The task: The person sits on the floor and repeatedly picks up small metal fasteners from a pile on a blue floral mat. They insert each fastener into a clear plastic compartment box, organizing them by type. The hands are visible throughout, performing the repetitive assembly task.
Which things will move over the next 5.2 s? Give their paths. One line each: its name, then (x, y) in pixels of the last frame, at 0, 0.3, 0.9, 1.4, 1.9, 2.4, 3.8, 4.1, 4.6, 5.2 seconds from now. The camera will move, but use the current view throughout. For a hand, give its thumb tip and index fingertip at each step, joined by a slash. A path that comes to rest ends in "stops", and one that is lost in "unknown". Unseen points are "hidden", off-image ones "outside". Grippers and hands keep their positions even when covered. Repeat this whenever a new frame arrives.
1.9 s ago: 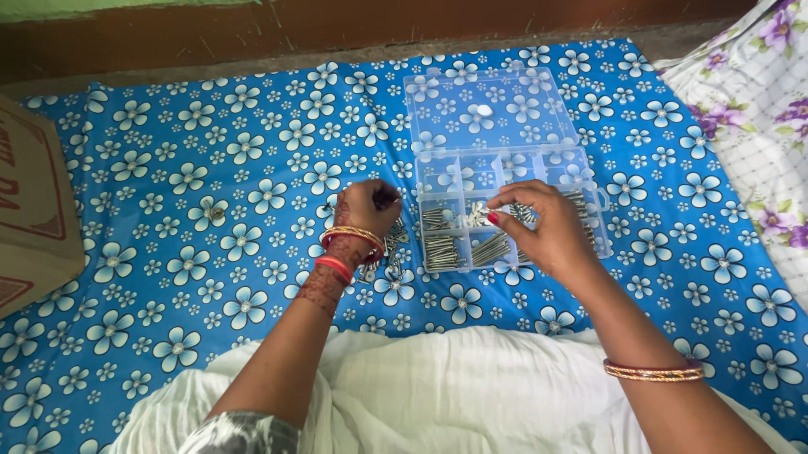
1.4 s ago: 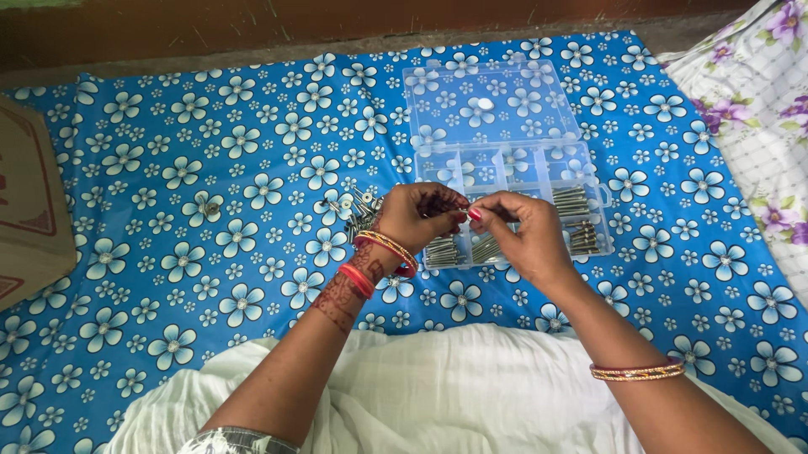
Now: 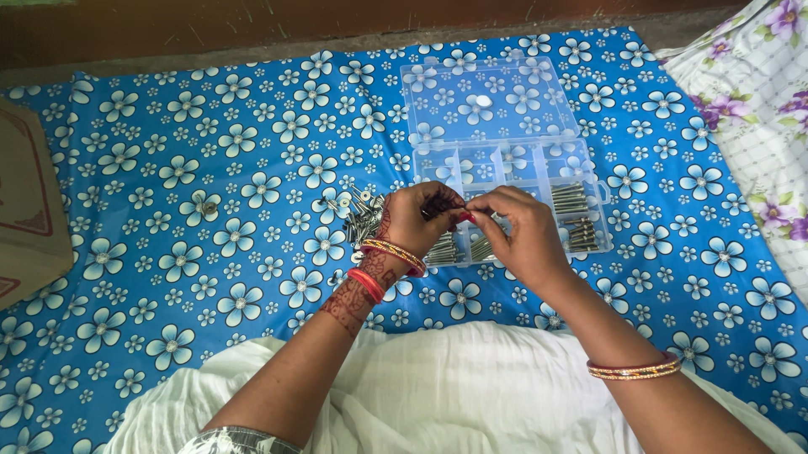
small metal screw: (462, 209) (537, 187) hidden hidden hidden hidden hidden hidden hidden hidden
left hand: (464, 213)/(459, 206) (445, 200)/(438, 189) (419, 197)/(409, 190) (333, 216)/(329, 206) (360, 229)/(361, 216) (349, 215)/(351, 203) (370, 221)/(371, 212) (373, 229)/(382, 223) (421, 210)/(419, 202) (452, 208)/(450, 196)
right hand: (473, 216)/(471, 205) (533, 194)/(534, 189) (545, 208)/(546, 203) (550, 201)/(538, 196) (529, 200)/(524, 192) (523, 199)/(517, 192) (512, 204)/(508, 196) (510, 205)/(506, 196) (484, 203)/(482, 188) (470, 207)/(465, 205)

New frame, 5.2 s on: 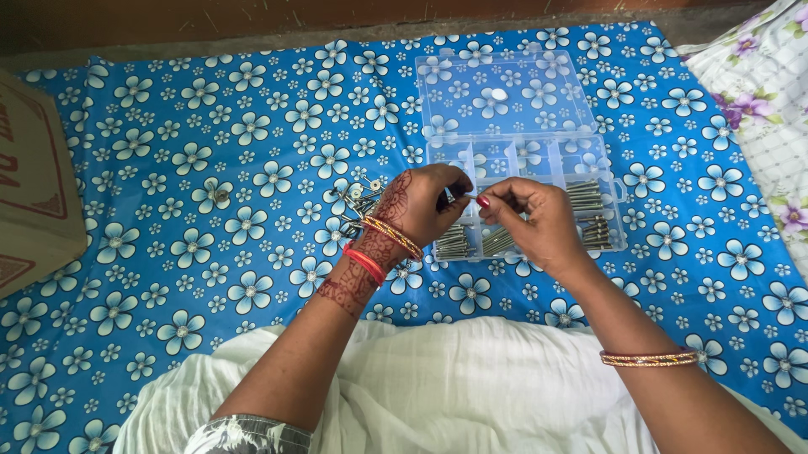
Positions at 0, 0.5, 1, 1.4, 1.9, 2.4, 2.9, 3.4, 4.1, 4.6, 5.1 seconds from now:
small metal screw: hidden hidden hidden hidden hidden (433, 181) (464, 193) (461, 192) (464, 187) stops
left hand: (468, 203)/(466, 190) (469, 206)/(469, 196) (460, 200)/(460, 189) (364, 186)/(368, 183) (372, 218)/(366, 208) (428, 190)/(426, 180) (463, 195)/(459, 191) (457, 196)/(454, 192) (460, 190)/(456, 184) (465, 185)/(462, 178) (464, 190)/(457, 176)
right hand: (486, 202)/(480, 199) (486, 204)/(480, 196) (485, 206)/(481, 196) (487, 199)/(480, 196) (481, 205)/(473, 197) (480, 212)/(470, 189) (475, 197)/(471, 187) (472, 197)/(469, 191) (475, 192)/(474, 184) (479, 183)/(477, 179) (481, 183)/(479, 178)

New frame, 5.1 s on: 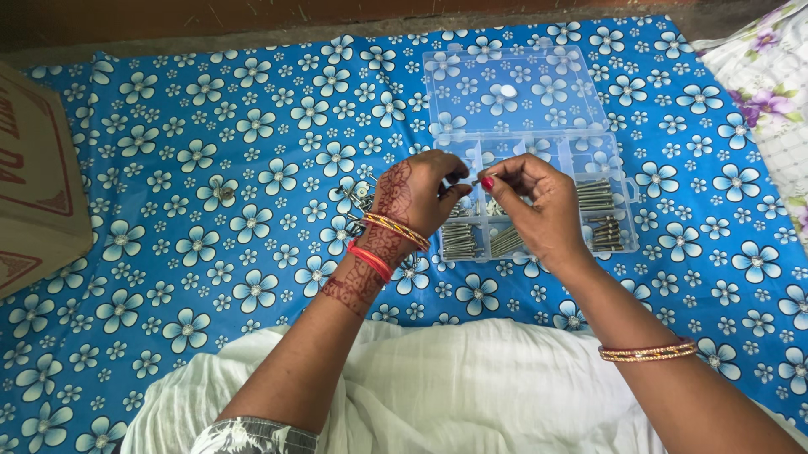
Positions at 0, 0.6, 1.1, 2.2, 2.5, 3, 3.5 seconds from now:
left hand: (472, 190)/(465, 176) (439, 191)/(432, 183) (371, 197)/(370, 185) (405, 232)/(394, 220) (418, 203)/(413, 199) (461, 195)/(464, 178) (462, 192)/(456, 190)
right hand: (489, 183)/(488, 178) (497, 196)/(493, 184) (505, 222)/(478, 216) (499, 209)/(476, 190) (483, 199)/(474, 178) (478, 192)/(471, 183) (475, 196)/(473, 185)

